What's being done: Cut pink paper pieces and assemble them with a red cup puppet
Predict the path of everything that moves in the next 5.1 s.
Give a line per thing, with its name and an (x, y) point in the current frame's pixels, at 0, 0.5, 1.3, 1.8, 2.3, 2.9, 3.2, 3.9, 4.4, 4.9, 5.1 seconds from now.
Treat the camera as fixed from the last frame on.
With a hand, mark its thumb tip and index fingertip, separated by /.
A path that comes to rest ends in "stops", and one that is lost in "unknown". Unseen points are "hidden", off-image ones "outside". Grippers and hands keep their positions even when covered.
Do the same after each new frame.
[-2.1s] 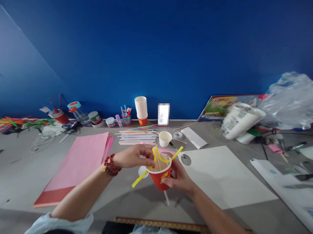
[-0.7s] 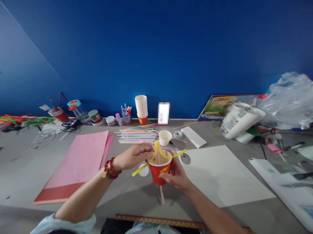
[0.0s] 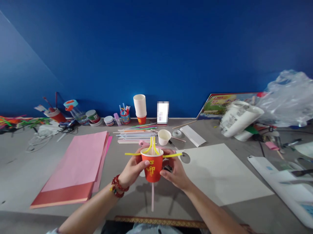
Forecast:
red paper cup puppet with yellow straw arms: (152, 166) (128, 152) (124, 152) (93, 145) (73, 156) (126, 154) (126, 152) (130, 150) (126, 148) (130, 149) (130, 149)
pink paper strip: (143, 144) (143, 144) (152, 147) (151, 148) (166, 153) (148, 152) (154, 151) (165, 148) (165, 138) (150, 147) (140, 144)
black-handled scissors: hidden (166, 176) (166, 176) (166, 176) (166, 176) (166, 176) (166, 176) (166, 176) (166, 176) (166, 176) (169, 169)
left hand: (149, 161)/(152, 147) (127, 144)/(129, 144) (124, 145)/(122, 140) (81, 139)/(97, 132) (78, 139)/(92, 129) (126, 146)/(126, 143) (126, 145)/(124, 141) (126, 147)/(120, 141) (130, 148)/(126, 140) (151, 159)/(153, 150) (142, 147)/(145, 152)
right hand: (159, 171)/(159, 152) (154, 164)/(154, 166) (161, 156)/(156, 153) (160, 155)/(158, 156) (148, 152)/(143, 151) (157, 154)/(154, 149) (149, 151)/(149, 152) (145, 155)/(145, 154) (172, 135)/(172, 137) (157, 162)/(155, 156) (173, 170)/(178, 170)

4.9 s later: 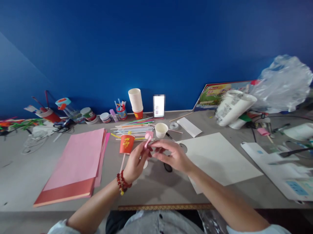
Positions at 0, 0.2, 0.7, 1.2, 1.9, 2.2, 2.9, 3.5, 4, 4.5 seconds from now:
pink paper strip: (148, 140) (138, 138) (148, 173) (148, 165) (148, 168) (148, 169) (146, 166) (147, 159) (147, 162) (149, 162)
black-handled scissors: (167, 166) (167, 160) (171, 158) (164, 162) (162, 164) (162, 164) (167, 164) (171, 166) (173, 169) (173, 169)
left hand: (150, 151)/(151, 143) (140, 141)/(144, 145) (153, 148)/(154, 151) (149, 147)/(150, 151) (154, 151)/(154, 155) (154, 152)/(153, 155) (155, 152)/(151, 155) (157, 152)/(155, 157) (159, 156)/(157, 161) (160, 157)/(156, 161)
right hand: (156, 154)/(153, 149) (171, 161)/(176, 160) (173, 162)/(176, 161) (166, 166)/(167, 167) (162, 168)/(164, 170) (162, 167)/(165, 170) (167, 168)/(171, 171) (171, 171)/(176, 173) (172, 174)/(176, 176) (173, 174)/(177, 176)

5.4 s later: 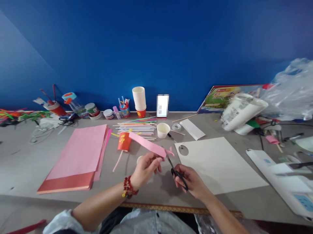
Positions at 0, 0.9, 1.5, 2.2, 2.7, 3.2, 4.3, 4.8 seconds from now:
pink paper strip: (149, 145) (154, 141) (159, 147) (159, 149) (162, 150) (163, 152) (167, 157) (170, 158)
black-handled scissors: (174, 171) (172, 174) (170, 174) (169, 172) stops
left hand: (161, 159)/(164, 161) (159, 150)/(160, 157) (161, 157)/(161, 162) (160, 157)/(159, 162) (160, 155)/(158, 163) (159, 155)/(156, 161) (157, 154)/(156, 158) (157, 153)/(155, 157)
right hand: (173, 176)/(176, 178) (172, 179)/(175, 182) (170, 180)/(174, 182) (169, 178)/(172, 181) (166, 177)/(171, 181) stops

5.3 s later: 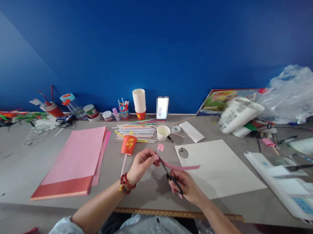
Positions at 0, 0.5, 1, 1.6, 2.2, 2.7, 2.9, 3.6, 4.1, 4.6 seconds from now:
pink paper strip: (180, 168) (174, 163) stops

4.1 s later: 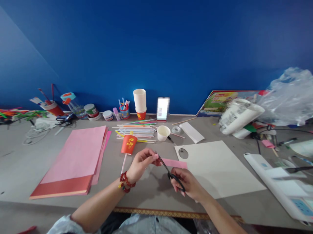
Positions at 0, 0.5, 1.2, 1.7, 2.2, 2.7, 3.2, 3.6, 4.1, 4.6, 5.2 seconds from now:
black-handled scissors: (170, 174) (170, 174) (171, 174) (171, 175) (171, 175) (171, 175) (171, 175) (171, 175) (173, 160) (171, 156) (170, 175)
small pink paper cutout: (156, 157) (156, 156) (156, 157) (157, 157) (157, 158) (157, 158) (157, 157) (156, 157) (158, 160) (162, 161) (157, 160)
left hand: (158, 155)/(156, 158) (158, 154)/(155, 158) (159, 155)/(155, 159) (159, 157)/(155, 159) (159, 157)/(156, 160) (159, 157)/(156, 160) (159, 155)/(155, 158) (157, 155)/(155, 157) (160, 158)/(158, 162) (162, 161)/(161, 164) (159, 160)/(157, 164)
right hand: (170, 179)/(174, 182) (170, 178)/(175, 182) (169, 179)/(174, 182) (169, 180)/(174, 182) (169, 180)/(174, 182) (170, 179)/(174, 182) (170, 179)/(175, 182) (170, 180)/(176, 182) (166, 168)/(168, 163) (163, 161)/(168, 158) (171, 180)/(173, 182)

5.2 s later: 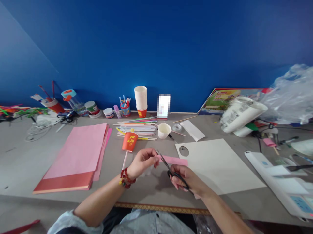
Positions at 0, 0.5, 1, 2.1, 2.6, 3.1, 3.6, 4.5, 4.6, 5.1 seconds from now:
black-handled scissors: (171, 172) (170, 171) (173, 170) (173, 163) (172, 167) stops
short white paper cup: (164, 131) (164, 131) (164, 131) (164, 131) (167, 126) (165, 118) stops
small pink paper cutout: (158, 157) (158, 158) (157, 157) (161, 162) (167, 174) (166, 172) (167, 173) (157, 156) (158, 155) (162, 156)
left hand: (160, 157)/(158, 161) (161, 158)/(158, 162) (160, 157)/(158, 161) (162, 161)/(160, 166) (166, 173)/(164, 177) (166, 173)/(164, 177) (167, 174)/(165, 178) (160, 157)/(159, 163) (160, 156)/(158, 162) (165, 161)/(163, 162)
right hand: (171, 177)/(174, 179) (170, 176)/(175, 179) (170, 174)/(178, 177) (175, 167)/(176, 160) (165, 127)/(168, 116) (164, 123)/(168, 112) (170, 136)/(169, 136) (158, 155)/(161, 156) (158, 154)/(160, 156) (164, 156)/(165, 159)

